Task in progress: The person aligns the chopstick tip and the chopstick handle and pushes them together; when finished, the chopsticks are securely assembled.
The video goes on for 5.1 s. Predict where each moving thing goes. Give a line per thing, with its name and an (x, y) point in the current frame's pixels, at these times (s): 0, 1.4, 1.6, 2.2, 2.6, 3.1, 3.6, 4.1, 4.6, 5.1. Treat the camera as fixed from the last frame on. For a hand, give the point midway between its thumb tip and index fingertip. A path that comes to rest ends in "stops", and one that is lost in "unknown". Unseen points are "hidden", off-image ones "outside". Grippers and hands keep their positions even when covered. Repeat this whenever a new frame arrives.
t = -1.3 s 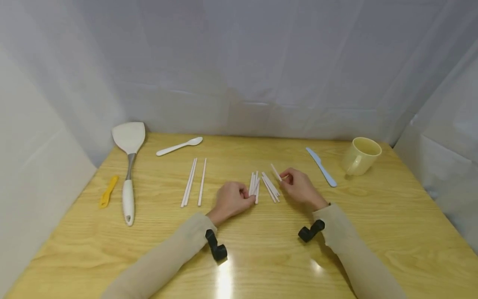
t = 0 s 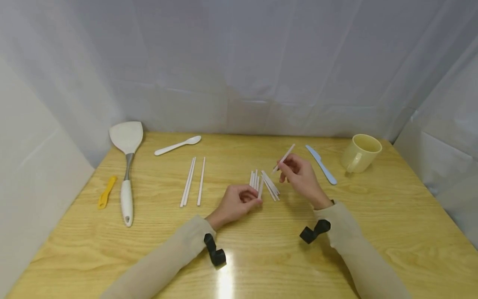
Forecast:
white chopstick handle: (261, 189) (264, 192) (263, 193) (268, 207) (267, 208) (260, 203) (232, 197) (229, 200) (221, 198) (209, 196)
white chopstick tip: (284, 159) (277, 163) (271, 165) (267, 170) (266, 172) (258, 169) (229, 165) (231, 174) (222, 172) (209, 172)
left hand: (254, 198) (256, 202) (255, 204) (263, 200) (264, 201) (256, 196) (230, 193) (227, 197) (219, 196) (207, 193)
right hand: (270, 164) (265, 171) (260, 175) (259, 177) (258, 177) (266, 170) (272, 168) (269, 179) stops

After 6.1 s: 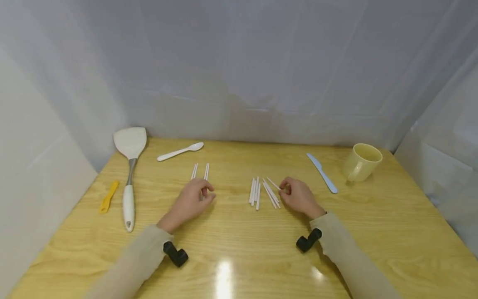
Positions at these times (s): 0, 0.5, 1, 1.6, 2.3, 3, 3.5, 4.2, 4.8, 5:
white chopstick handle: (252, 190) (252, 190) (251, 191) (249, 191) (249, 182) (259, 185) (263, 197) (267, 197) stops
white chopstick tip: (275, 185) (276, 185) (279, 183) (279, 183) (282, 177) (286, 166) (281, 169) stops
left hand: (210, 192) (244, 198) (240, 202) (241, 197) (236, 193) (247, 195) (253, 207) stops
right hand: (273, 188) (275, 188) (275, 187) (275, 187) (279, 179) (271, 177) (267, 174) stops

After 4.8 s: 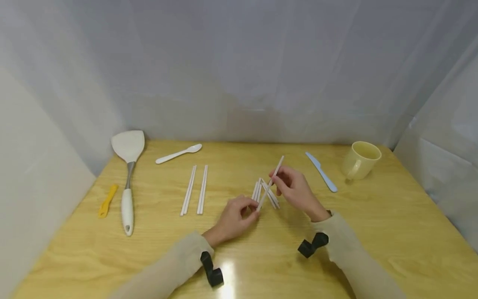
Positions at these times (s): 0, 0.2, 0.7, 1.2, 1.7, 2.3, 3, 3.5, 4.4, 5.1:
white chopstick handle: (263, 199) (264, 199) (261, 198) (262, 202) (260, 212) (246, 208) (226, 205) (221, 204) (214, 203) (215, 203)
white chopstick tip: (277, 169) (276, 169) (275, 170) (270, 171) (262, 178) (246, 173) (224, 180) (221, 179) (215, 177) (216, 177)
left hand: (252, 208) (254, 210) (252, 209) (253, 205) (257, 208) (243, 202) (225, 204) (218, 203) (215, 198) (247, 207)
right hand: (263, 176) (263, 177) (262, 179) (258, 178) (252, 183) (269, 177) (271, 182) (266, 190) (269, 190) (272, 192)

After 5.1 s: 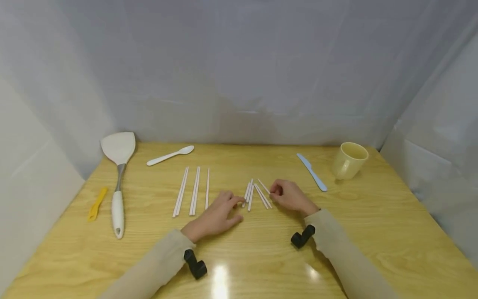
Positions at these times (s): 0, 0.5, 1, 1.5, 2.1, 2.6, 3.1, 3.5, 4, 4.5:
white chopstick handle: (246, 194) (243, 199) (241, 199) (246, 196) (252, 191) (251, 199) (257, 203) (258, 203) (255, 201) (254, 201)
white chopstick tip: (264, 187) (267, 186) (266, 186) (265, 188) (267, 179) (268, 175) (272, 170) (268, 172) stops
left hand: (239, 207) (234, 215) (233, 207) (233, 206) (242, 202) (245, 208) (249, 215) (249, 217) (246, 214) (245, 213)
right hand: (265, 193) (266, 192) (264, 192) (267, 193) (266, 182) (261, 183) (259, 178) (257, 182) stops

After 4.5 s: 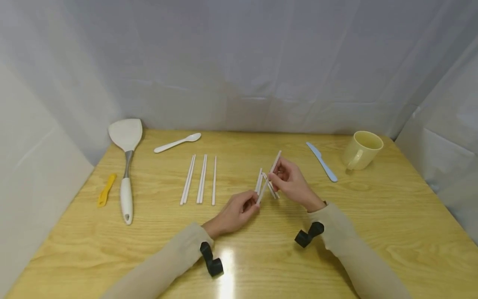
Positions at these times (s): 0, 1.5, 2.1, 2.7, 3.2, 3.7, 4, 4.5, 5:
white chopstick handle: (262, 192) (261, 205) (252, 203) (233, 195) (229, 197) (226, 195) (223, 194) (220, 193) (217, 192)
white chopstick tip: (275, 164) (265, 168) (252, 167) (234, 166) (226, 171) (222, 171) (221, 169) stops
left hand: (253, 204) (256, 198) (249, 196) (231, 189) (225, 195) (224, 195) (221, 192) (216, 192) (214, 189)
right hand: (263, 174) (257, 176) (264, 173) (269, 176) (266, 184) stops

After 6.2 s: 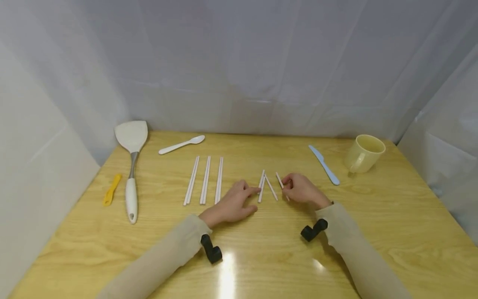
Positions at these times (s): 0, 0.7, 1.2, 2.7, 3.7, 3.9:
white chopstick handle: (261, 182) (256, 190) (258, 184) (268, 193) stops
white chopstick tip: (282, 186) (285, 185) (289, 175) (283, 164) stops
left hand: (253, 196) (247, 198) (244, 192) (259, 205) stops
right hand: (276, 185) (278, 186) (281, 176) (272, 165) (269, 171) (269, 172)

